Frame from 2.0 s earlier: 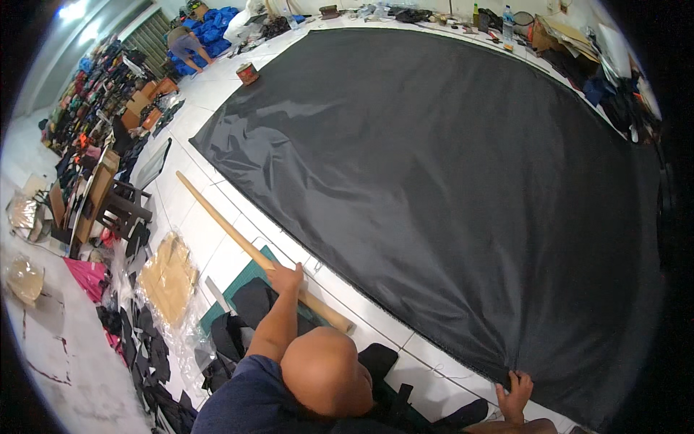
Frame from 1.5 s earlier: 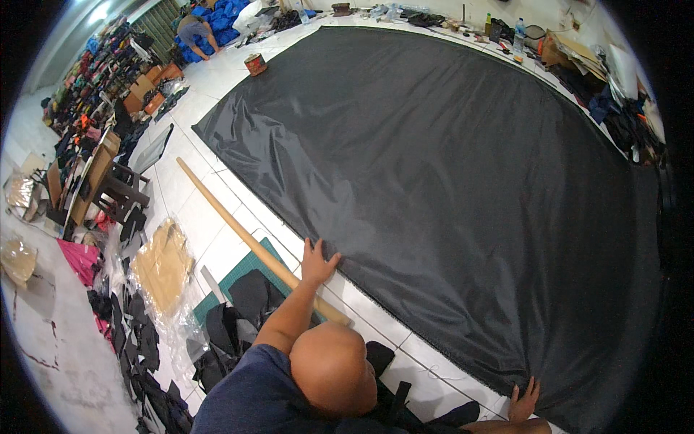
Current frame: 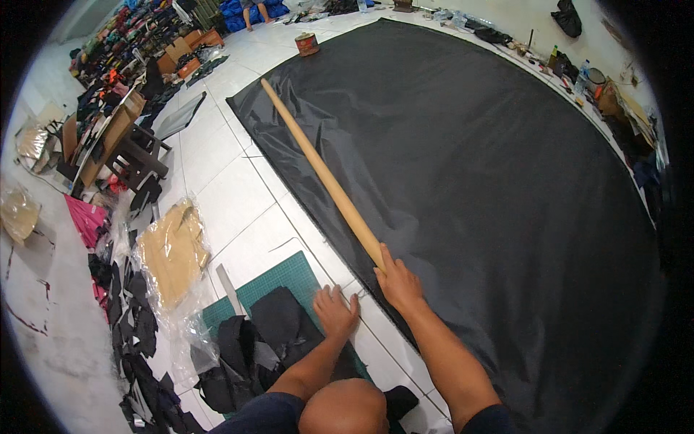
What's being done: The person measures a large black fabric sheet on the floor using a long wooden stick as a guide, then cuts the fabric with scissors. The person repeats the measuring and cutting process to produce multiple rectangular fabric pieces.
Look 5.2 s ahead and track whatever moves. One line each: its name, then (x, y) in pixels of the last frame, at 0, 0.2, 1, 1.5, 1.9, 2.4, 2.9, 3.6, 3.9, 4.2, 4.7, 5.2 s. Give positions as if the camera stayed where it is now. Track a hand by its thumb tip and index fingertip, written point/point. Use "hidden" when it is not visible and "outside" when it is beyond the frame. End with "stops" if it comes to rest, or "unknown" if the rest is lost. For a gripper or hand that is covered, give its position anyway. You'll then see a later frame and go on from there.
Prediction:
long brown cardboard tube: (329, 180) (308, 181) (361, 244) (406, 242) (444, 233) (515, 232) (584, 293) (610, 306) (496, 221) (393, 264) (419, 232) (398, 190)
left hand: (354, 298)/(336, 287) (356, 299)/(338, 287) (345, 276)/(330, 268) (375, 258)/(355, 238) (410, 278)/(391, 252) (407, 278)/(388, 251) (402, 280)/(381, 255) (378, 279)/(361, 260) (369, 283)/(358, 268) (441, 356)/(464, 327) outside (337, 280)/(322, 272)
right hand: (378, 272)/(386, 246) (361, 260)/(366, 236) (446, 366)/(455, 344) (463, 366)/(472, 346) (475, 361)/(487, 342) (500, 364)/(516, 349) (526, 394)/(544, 387) (542, 391)/(558, 384) (498, 344)/(511, 325) (461, 371)/(464, 352) (462, 345)/(473, 324) (427, 280)/(433, 258)

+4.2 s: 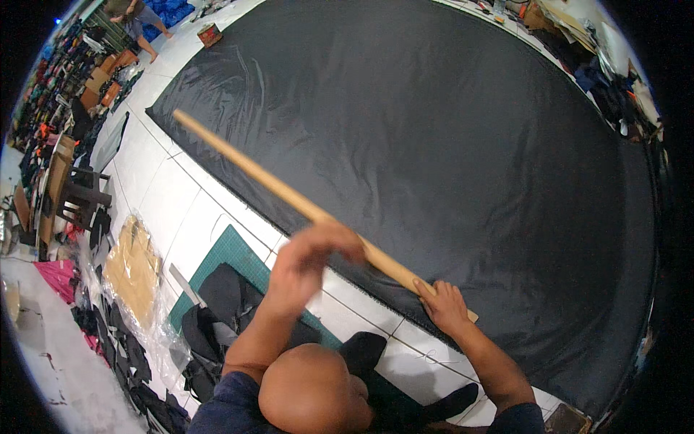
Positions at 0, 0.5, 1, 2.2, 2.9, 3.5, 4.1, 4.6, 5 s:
long brown cardboard tube: (312, 212) (324, 172) (297, 139) (407, 194) (563, 242) (538, 157) (333, 86) (355, 23) (347, 12)
left hand: (317, 278)/(351, 243) outside (267, 244)/(252, 242) (331, 195)/(309, 177) (347, 221)/(329, 195) (376, 141)/(352, 126) (384, 148)/(363, 133) (386, 168)/(363, 153) (390, 169)/(368, 158)
right hand: (423, 303)/(417, 282) (411, 275)/(414, 250) (352, 218)/(351, 194) (431, 274)/(437, 251) (519, 350)/(536, 336) (517, 242)/(542, 229) (396, 130)/(393, 108) (418, 59)/(419, 49) (395, 43)/(395, 32)

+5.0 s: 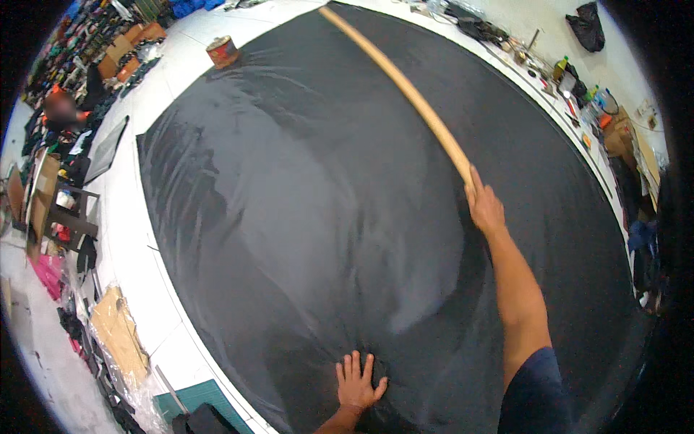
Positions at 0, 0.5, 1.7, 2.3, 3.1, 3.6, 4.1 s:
long brown cardboard tube: (418, 102) (423, 81) (540, 422) (393, 379) (263, 406) (267, 418) (263, 416)
large black fabric sheet: (390, 201) (390, 201) (390, 201) (390, 201) (390, 201) (390, 201) outside
left hand: (386, 379)/(369, 357) (385, 377)/(371, 355) (381, 351)/(368, 325) (333, 431)/(320, 410) (274, 406)/(268, 401) (247, 374)/(222, 357) (266, 365)/(248, 344)
right hand: (468, 189)/(474, 167) (457, 145)/(464, 127) outside outside outside outside outside

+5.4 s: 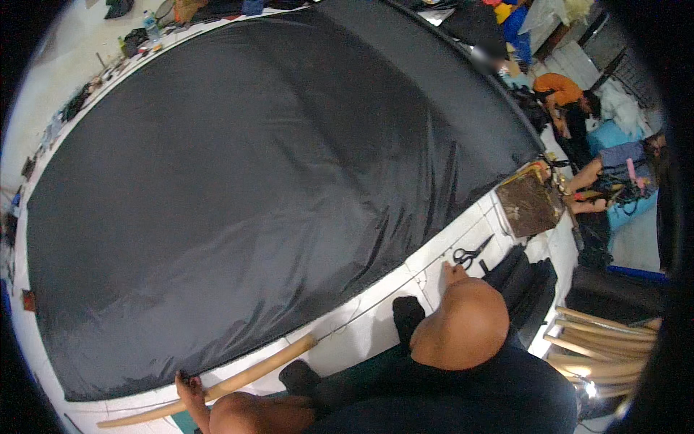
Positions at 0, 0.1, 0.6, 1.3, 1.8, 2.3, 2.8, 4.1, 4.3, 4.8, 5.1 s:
black tailor's scissors: (472, 254) (472, 254) (472, 254) (474, 243) (473, 248) (465, 251) (439, 282) (437, 271) (438, 272) (432, 267) (436, 263)
large black fabric sheet: (244, 179) (238, 184) (193, 198) (330, 179) (367, 151) (367, 151) (339, 191) (385, 123) stops
left hand: (176, 369)/(182, 369) (180, 376)/(187, 379) (213, 280)/(207, 280) (376, 290)/(378, 271) (378, 277)/(358, 248) (378, 281)/(376, 257) (390, 273)/(389, 262) (421, 308)/(413, 317) (386, 358)/(378, 362) (450, 345)/(440, 295) (393, 275)/(368, 310)
right hand: (445, 299)/(463, 274) (442, 310)/(455, 279) (441, 266)/(445, 261) (453, 259)/(465, 263) (439, 279)/(453, 281) (443, 287)/(443, 286) (437, 317)/(440, 319) (416, 311)/(417, 310) (415, 312)/(416, 310) (416, 309)/(421, 312) (414, 302)/(418, 304)

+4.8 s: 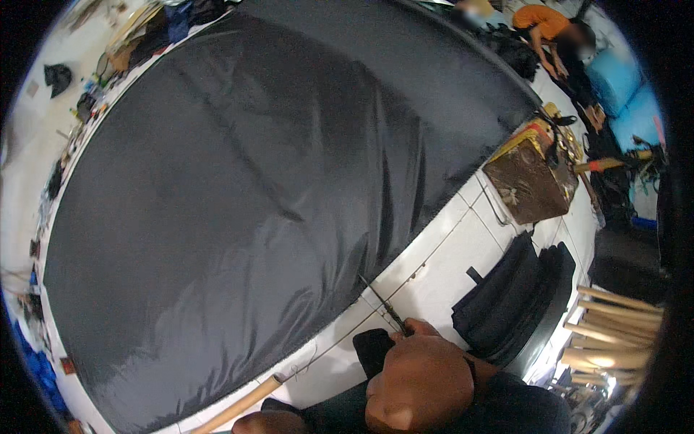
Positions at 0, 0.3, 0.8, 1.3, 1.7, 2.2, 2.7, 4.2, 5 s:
black tailor's scissors: (390, 310) (393, 310) (393, 310) (398, 315) (397, 320) (390, 319) (386, 313) (339, 266) (305, 230)
large black fabric sheet: (239, 195) (239, 195) (239, 195) (239, 195) (252, 241) (248, 238) (249, 238) (242, 218) (236, 204)
left hand: outside (206, 430)/outside outside (310, 295)/(302, 280) (352, 310)/(348, 293) (352, 309)/(353, 293) (355, 311)/(355, 292) (359, 318)/(356, 298) (366, 319)/(357, 290)
right hand: (392, 339)/(404, 336) (387, 335)/(397, 331) (380, 331)/(389, 326) (395, 342)/(402, 338) (402, 346)/(412, 343) (385, 340)/(398, 335) (389, 336)/(402, 335) (341, 288)/(359, 291) (301, 247)/(323, 254)

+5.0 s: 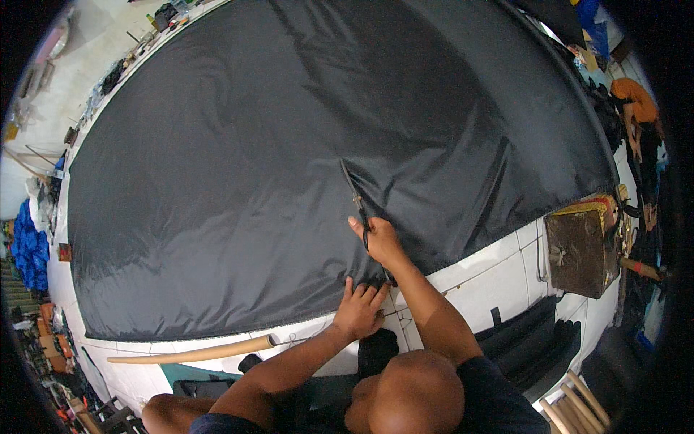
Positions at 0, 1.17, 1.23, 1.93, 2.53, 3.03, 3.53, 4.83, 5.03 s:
black tailor's scissors: (359, 204) (322, 110) (321, 102) (307, 89) (319, 98) (296, 49) (291, 36) (272, 4) outside
left hand: (381, 315)/(385, 284) (385, 318)/(393, 289) (386, 319)/(394, 290) (312, 134)/(291, 117) (326, 148)/(303, 131) (330, 159)/(305, 142) (298, 105)/(280, 97) (280, 54)/(264, 50) (282, 55)/(266, 52)
right hand: (349, 220)/(367, 235) (314, 126)/(330, 144) (308, 111)/(323, 129) (298, 98)/(312, 113) (310, 107)/(322, 122) (287, 56)/(301, 69) (283, 44)/(297, 53) (266, 9)/(276, 15) (262, 1)/(271, 7)

